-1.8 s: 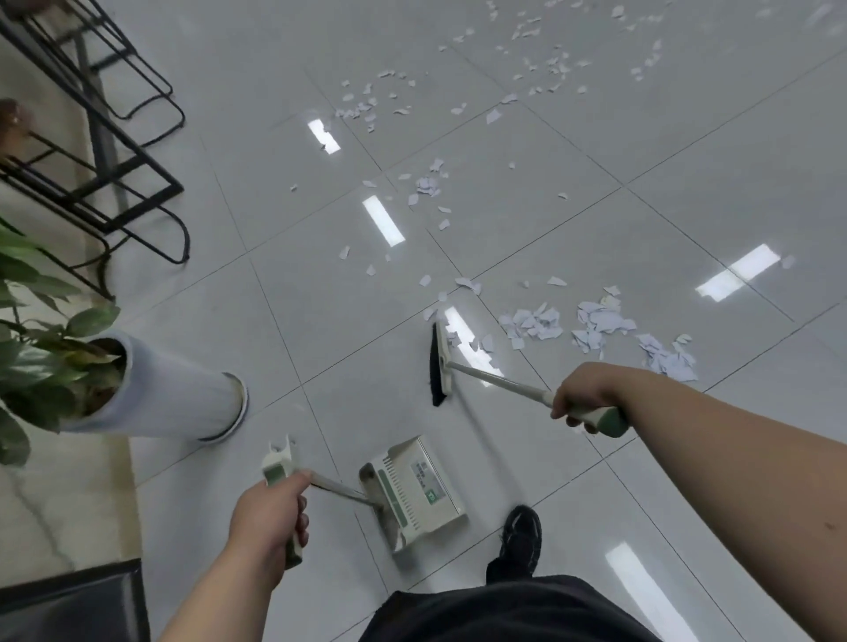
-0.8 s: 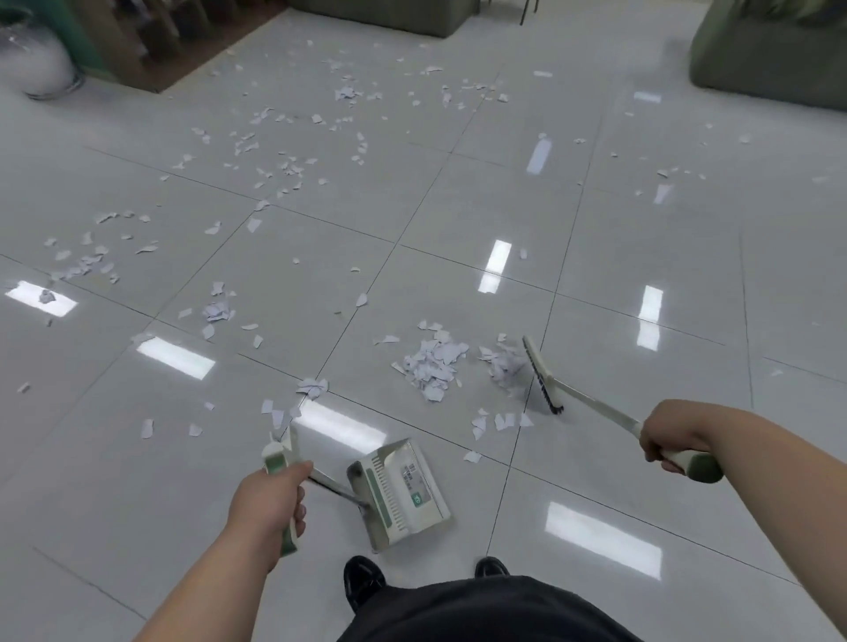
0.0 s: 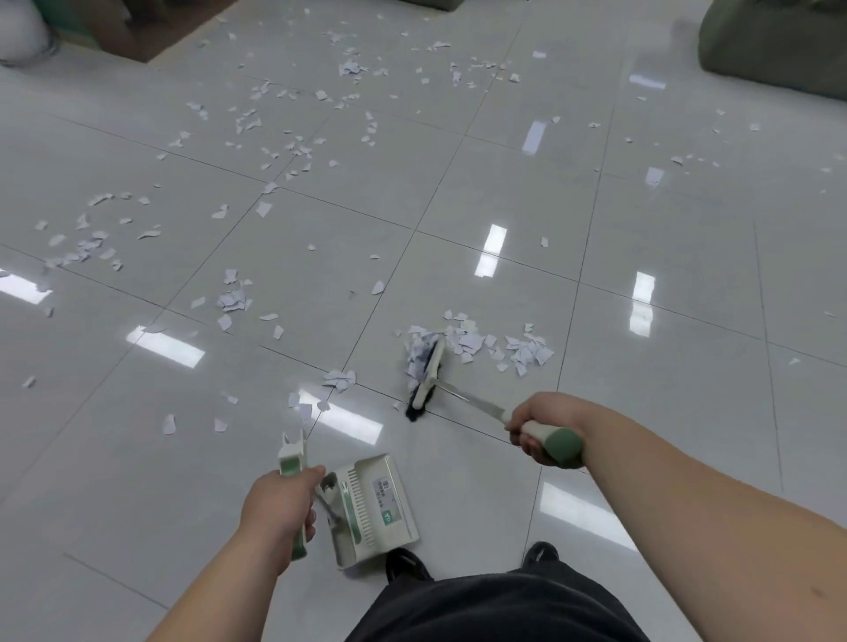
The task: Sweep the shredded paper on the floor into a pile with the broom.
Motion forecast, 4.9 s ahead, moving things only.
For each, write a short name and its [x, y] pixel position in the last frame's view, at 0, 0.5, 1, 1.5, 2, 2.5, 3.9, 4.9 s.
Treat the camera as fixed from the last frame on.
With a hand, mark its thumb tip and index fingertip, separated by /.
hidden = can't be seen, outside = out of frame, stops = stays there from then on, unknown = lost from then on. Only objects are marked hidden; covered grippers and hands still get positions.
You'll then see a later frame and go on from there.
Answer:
white and green broom: [470, 400] [501, 376] [604, 334] [503, 272] [513, 244] [556, 285] [287, 292] [201, 216]
long-handled white and green dustpan: [363, 511] [349, 497] [422, 414] [454, 342] [460, 324] [429, 352] [141, 487] [182, 364]
pile of shredded white paper: [443, 351] [364, 318] [364, 318] [396, 305] [333, 317] [333, 317] [333, 317] [161, 265]
left hand: [321, 472]/[312, 486] [313, 452]/[305, 468] [359, 394]/[354, 403] [394, 331]/[390, 337] [390, 317]/[387, 321] [369, 327]/[366, 334] [85, 483]/[91, 499] [102, 394]/[105, 402]
right hand: [513, 437]/[515, 438] [563, 427]/[563, 429] [636, 375]/[633, 372] [529, 303]/[524, 301] [558, 273]/[558, 268] [593, 312]/[591, 314] [332, 312]/[334, 311] [237, 220]/[235, 217]

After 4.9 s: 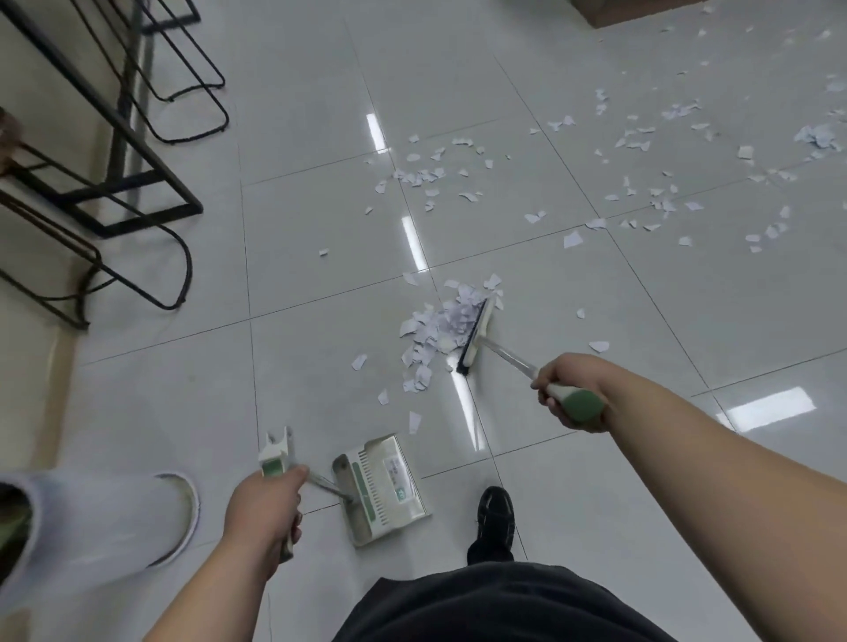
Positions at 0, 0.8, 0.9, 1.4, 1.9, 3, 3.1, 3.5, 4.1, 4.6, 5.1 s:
white and green broom: [511, 359] [470, 392] [487, 375] [522, 292] [401, 308] [368, 219] [349, 215] [356, 174] [456, 106] [352, 104] [288, 122]
long-handled white and green dustpan: [373, 491] [402, 512] [406, 506] [416, 435] [361, 392] [269, 302] [270, 295] [288, 250] [354, 181] [325, 163] [249, 159]
pile of shredded white paper: [443, 328] [459, 303] [459, 303] [502, 258] [476, 258] [476, 258] [476, 258] [476, 258] [488, 245] [469, 236] [469, 236]
left hand: [304, 468]/[299, 481] [315, 490]/[312, 502] [320, 483]/[316, 496] [325, 422]/[324, 433] [284, 375]/[281, 382] [225, 289]/[219, 296] [221, 282]/[217, 288] [247, 230]/[246, 236] [304, 155]/[301, 160] [268, 137]/[264, 140] [210, 138]/[205, 140]
right hand: [540, 396]/[540, 391] [535, 384]/[536, 387] [553, 365]/[555, 369] [577, 312]/[580, 314] [458, 316]/[458, 320] [412, 225]/[414, 233] [394, 220]/[397, 230] [393, 178]/[393, 189] [481, 118]/[483, 120] [388, 118]/[387, 124] [312, 132]/[314, 138]

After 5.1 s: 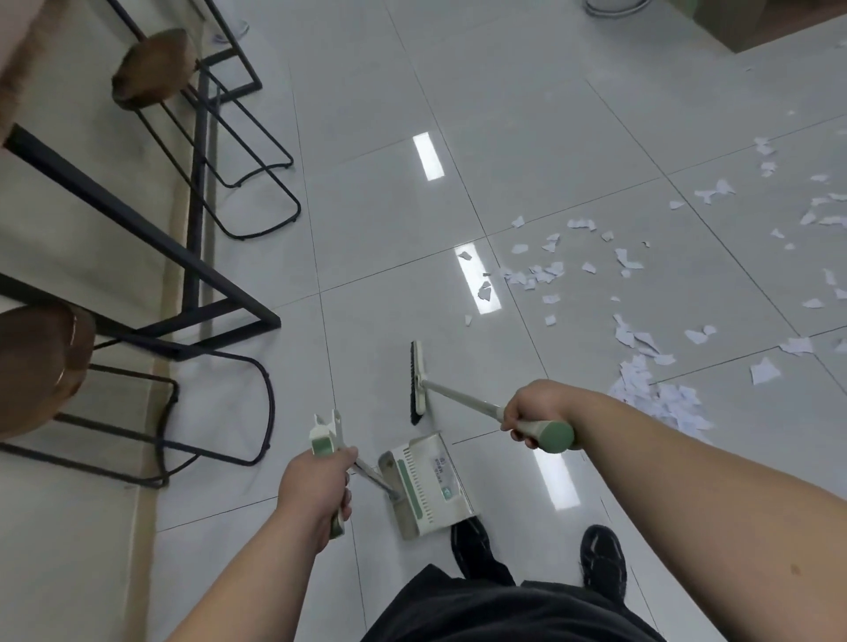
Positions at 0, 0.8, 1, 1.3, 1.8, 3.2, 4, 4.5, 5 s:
white and green broom: [466, 400] [596, 363] [589, 334] [527, 266] [522, 209] [511, 114] [691, 199] [804, 262] [828, 296]
long-handled white and green dustpan: [418, 487] [421, 426] [444, 416] [460, 372] [468, 279] [455, 161] [551, 188] [622, 257] [624, 266]
pile of shredded white paper: [662, 401] [662, 401] [662, 401] [662, 401] [662, 401] hidden [677, 294] [756, 294] [736, 363]
left hand: [355, 451]/[350, 461] [384, 387]/[377, 393] [396, 377]/[391, 382] [404, 341]/[399, 346] [428, 269]/[426, 275] [430, 132]/[426, 134] [526, 149]/[521, 148] [595, 179]/[591, 180] [622, 194]/[619, 194]
right hand: [512, 428]/[511, 428] [643, 401]/[644, 401] [637, 374]/[636, 377] [573, 295]/[569, 298] [559, 224]/[557, 229] [524, 132]/[523, 133] [703, 229]/[699, 234] outside/[845, 330] outside

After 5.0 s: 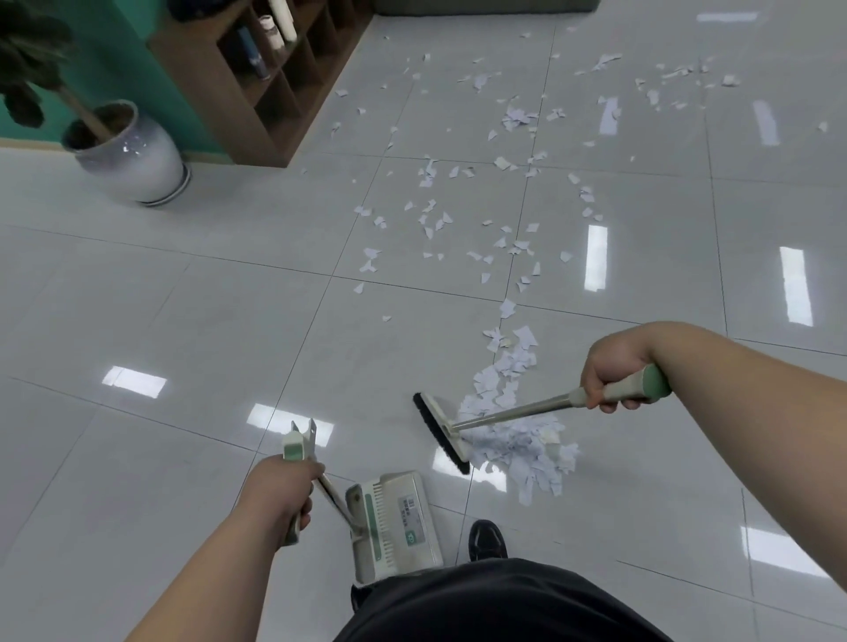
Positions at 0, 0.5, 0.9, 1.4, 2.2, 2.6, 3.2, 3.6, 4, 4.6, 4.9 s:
white and green broom: [516, 412] [578, 334] [603, 325] [559, 452] [466, 359] [537, 299] [808, 346] [787, 375] [636, 305] [545, 281] [441, 291]
long-handled white and green dustpan: [386, 529] [421, 438] [423, 400] [363, 376] [346, 356] [417, 356] [557, 358] [555, 362] [510, 346] [399, 321] [345, 322]
pile of shredded white paper: [516, 437] [543, 410] [536, 410] [536, 410] [524, 355] [534, 289] stops
left hand: [317, 470]/[314, 476] [343, 395]/[338, 402] [371, 348]/[368, 350] [356, 325]/[351, 325] [350, 314]/[343, 314] [392, 309]/[385, 308] [514, 302]/[507, 306] [506, 302]/[504, 304] [458, 294]/[454, 296] [360, 285]/[355, 288] [313, 284]/[308, 290]
right hand: [598, 403]/[602, 409] [632, 365]/[636, 367] [655, 372]/[658, 377] [569, 488]/[576, 489] [482, 389]/[487, 388] [546, 340]/[550, 338] [807, 404]/[812, 406] [787, 415]/[791, 416] [636, 340]/[635, 333] [553, 306]/[556, 306] [449, 289]/[455, 284]

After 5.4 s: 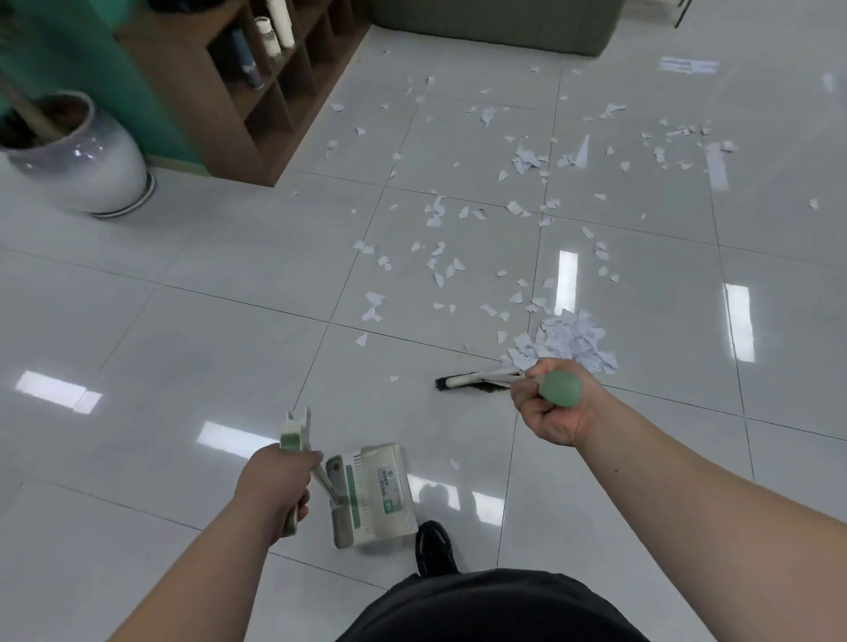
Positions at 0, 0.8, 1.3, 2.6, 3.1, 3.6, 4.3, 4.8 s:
white and green broom: [500, 380] [499, 438] [635, 406] [841, 317] [697, 290] [622, 239] [634, 259] [569, 232]
long-handled white and green dustpan: [365, 496] [390, 526] [498, 498] [618, 358] [524, 322] [458, 300] [465, 309] [416, 328]
pile of shredded white paper: [566, 342] [566, 342] [566, 342] [713, 286] [636, 253] [564, 211] [556, 213] [523, 250]
left hand: [317, 457]/[314, 468] [315, 475]/[310, 486] [410, 457]/[410, 468] [555, 307]/[555, 310] [477, 279]/[474, 284] [432, 267]/[429, 271] [411, 279]/[407, 285] [369, 299]/[367, 309]
right hand: [525, 386]/[534, 382] [596, 453]/[575, 449] [742, 400]/[705, 404] outside [725, 299]/[733, 299] [648, 249]/[647, 252] [648, 279]/[654, 270] [584, 251]/[586, 247]

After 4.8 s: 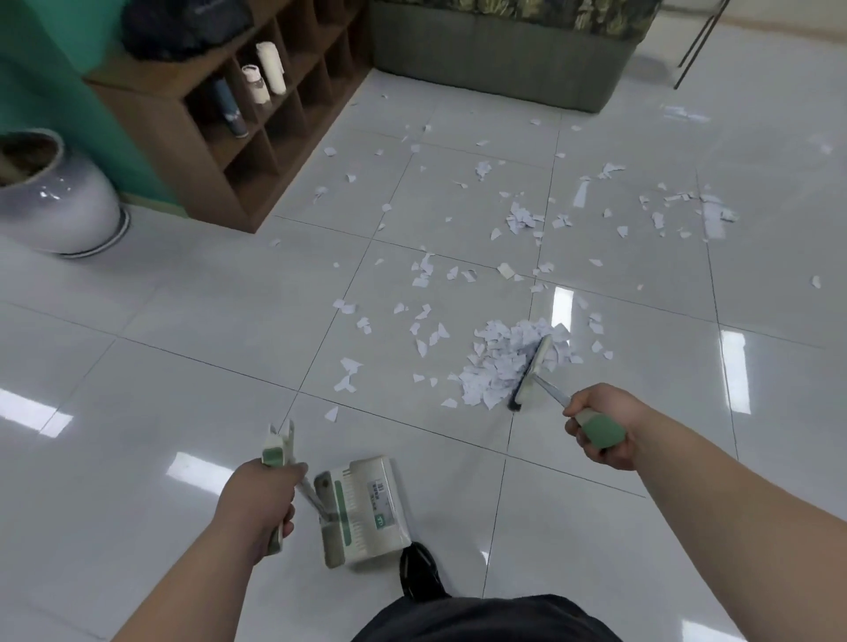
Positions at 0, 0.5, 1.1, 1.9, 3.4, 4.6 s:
white and green broom: [553, 393] [421, 417] [415, 389] [562, 303] [436, 266] [364, 217]
long-handled white and green dustpan: [357, 511] [324, 531] [380, 513] [511, 401] [425, 327] [307, 274]
pile of shredded white paper: [506, 360] [518, 345] stops
left hand: [301, 471]/[297, 484] [257, 506]/[258, 525] [297, 525]/[297, 542] [421, 414]/[423, 427] [349, 317]/[347, 321] [252, 266]/[253, 272]
right hand: [570, 423]/[574, 415] [457, 452]/[455, 446] [468, 390]/[458, 394] [620, 304]/[606, 310] [479, 277]/[479, 278] [400, 223]/[403, 224]

